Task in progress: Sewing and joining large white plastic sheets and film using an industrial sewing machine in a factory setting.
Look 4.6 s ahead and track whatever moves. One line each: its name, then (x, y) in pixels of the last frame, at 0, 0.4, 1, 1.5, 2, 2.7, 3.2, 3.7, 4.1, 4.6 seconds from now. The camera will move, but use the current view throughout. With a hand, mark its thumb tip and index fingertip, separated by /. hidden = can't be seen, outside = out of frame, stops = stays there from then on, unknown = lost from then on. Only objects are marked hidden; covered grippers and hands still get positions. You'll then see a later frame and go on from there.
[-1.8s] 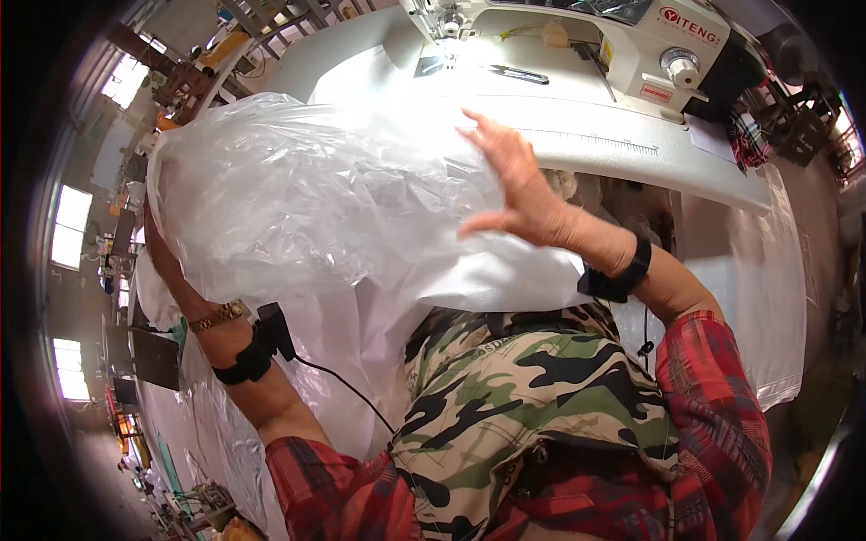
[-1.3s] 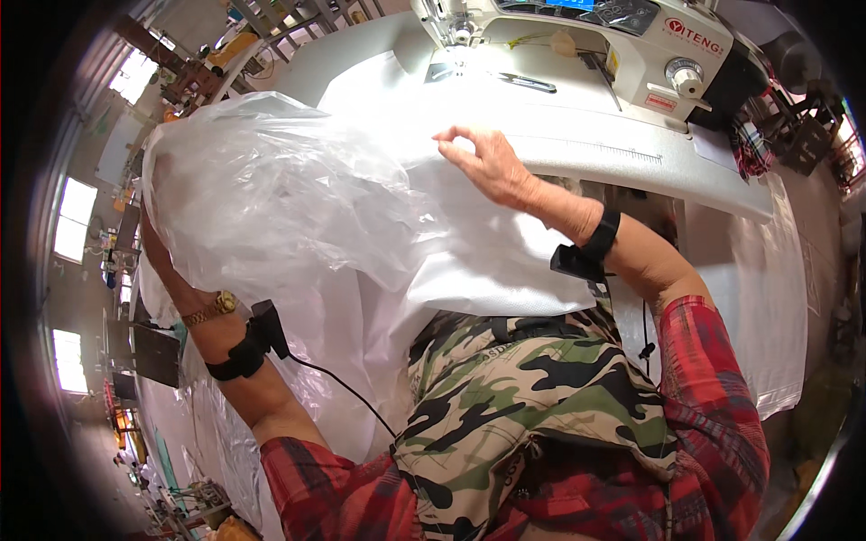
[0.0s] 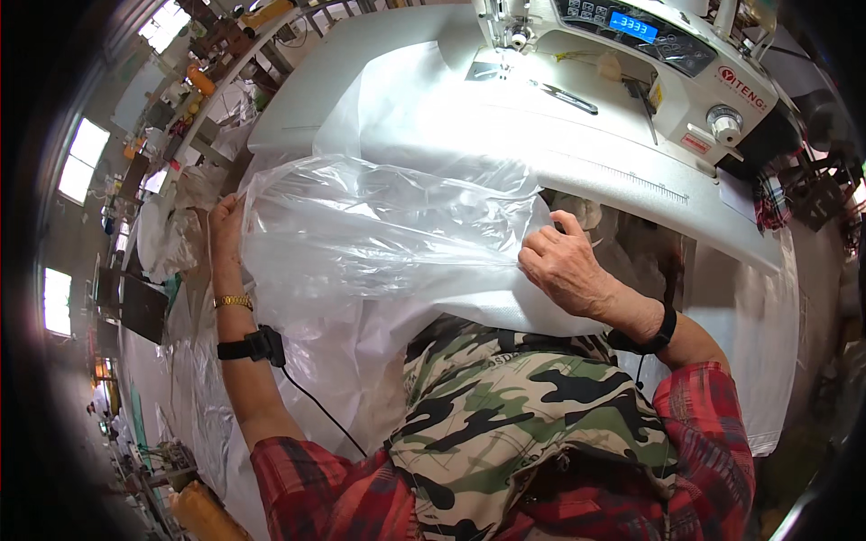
clear plastic film bag: (386, 230) (384, 249) (414, 275) (447, 269) (489, 313) (490, 253) (493, 259) (505, 255) (482, 235) (474, 246)
left hand: (243, 193)/(251, 198) (252, 210)/(260, 210) (269, 312)/(270, 289) (439, 335)/(438, 271) (441, 229)/(424, 213) (419, 203)/(428, 131) (435, 233)/(451, 138) (451, 277)/(474, 173) (404, 251)/(398, 159) (414, 235)/(410, 164)
right hand: (528, 264)/(533, 260) (513, 227)/(510, 193) (536, 255)/(530, 253) (536, 311)/(536, 308) (559, 434)/(548, 430) (500, 392)/(464, 350) (582, 126)/(556, 106) (496, 92)/(446, 140) (515, 87)/(502, 129) (502, 91)/(492, 136)

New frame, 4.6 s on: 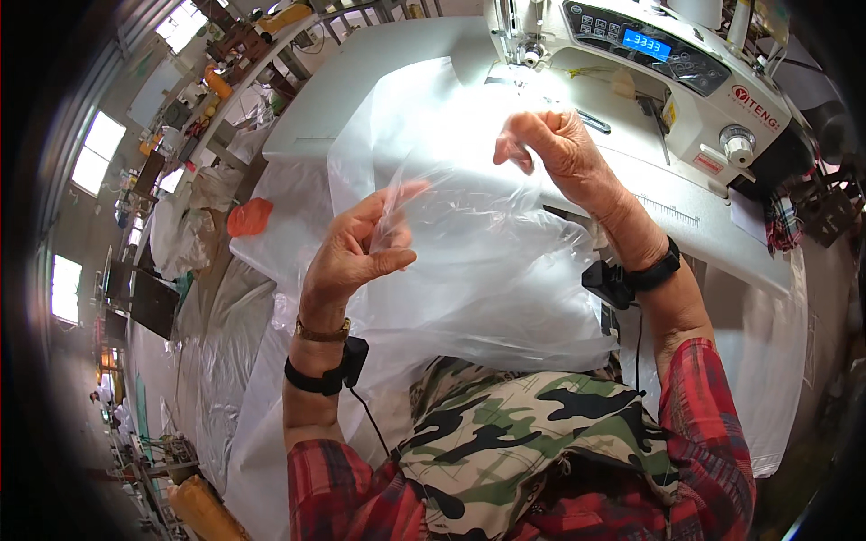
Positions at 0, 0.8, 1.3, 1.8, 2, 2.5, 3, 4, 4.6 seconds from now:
clear plastic film bag: (480, 270) (466, 267) (478, 269) (478, 269) (482, 268) (486, 274) (489, 275) (492, 329) (491, 341)
left hand: (421, 258)/(420, 186) (473, 131)/(475, 113) (483, 157)/(466, 171) (463, 143)/(452, 148) (457, 138)/(445, 147) (470, 167)/(450, 162) (442, 213)/(439, 194) (455, 413)/(447, 385) (435, 282)/(429, 287)
right hand: (510, 117)/(500, 160) (488, 160)/(489, 161) (486, 168)/(485, 168) (490, 185)/(487, 181) (499, 178)/(491, 183) (494, 150)/(482, 185) (514, 203)/(514, 196) (568, 407)/(571, 386) (574, 443)/(576, 426)

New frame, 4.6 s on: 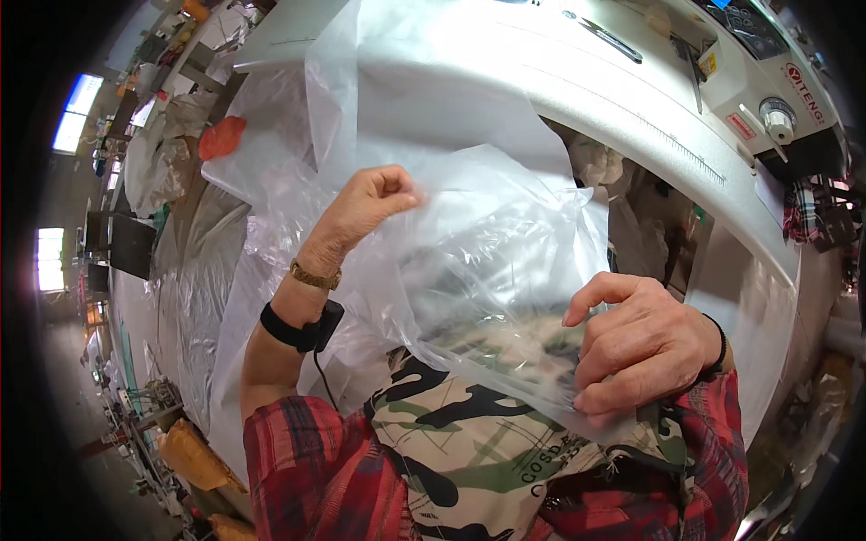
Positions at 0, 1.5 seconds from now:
clear plastic film bag: (487, 277) (374, 156)
left hand: (421, 199)/(413, 205) outside
right hand: (583, 422)/(588, 402) (467, 226)/(464, 219)

